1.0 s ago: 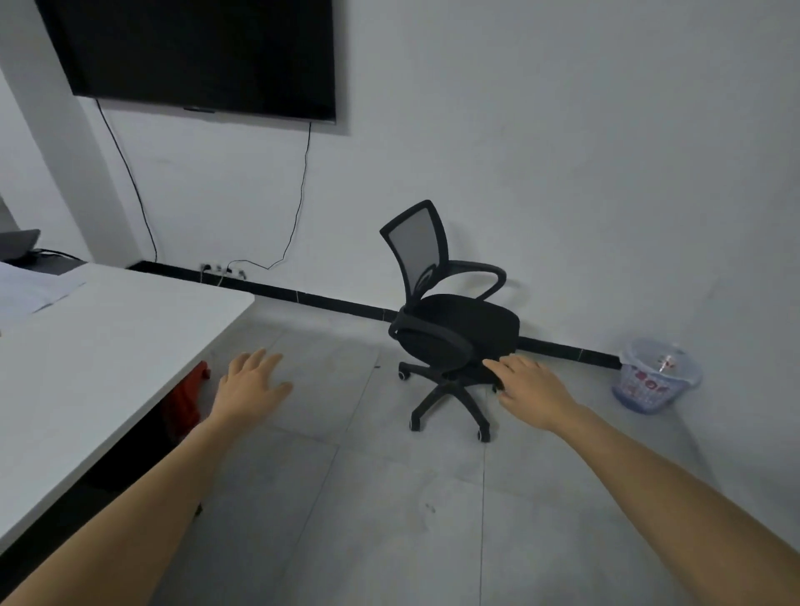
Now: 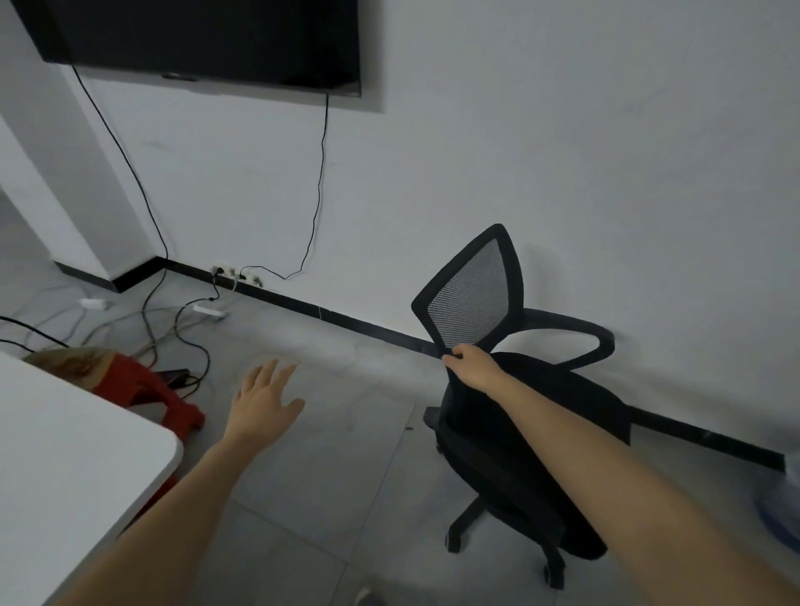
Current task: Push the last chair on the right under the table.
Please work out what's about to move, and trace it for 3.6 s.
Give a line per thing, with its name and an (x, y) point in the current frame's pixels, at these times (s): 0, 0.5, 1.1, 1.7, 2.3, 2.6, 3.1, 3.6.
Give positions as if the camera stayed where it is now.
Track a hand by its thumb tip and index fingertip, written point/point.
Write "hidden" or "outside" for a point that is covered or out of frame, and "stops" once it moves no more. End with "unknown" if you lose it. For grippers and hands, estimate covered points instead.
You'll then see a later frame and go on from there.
black mesh-back office chair: (512, 406) (471, 337) (454, 394) outside outside hidden hidden hidden
left hand: (300, 395)/(289, 358) (283, 341)/(275, 316) (374, 374)/(393, 328) outside unknown
right hand: (442, 357)/(447, 358) (411, 295)/(414, 306) (409, 450)/(429, 446) outside outside outside outside outside

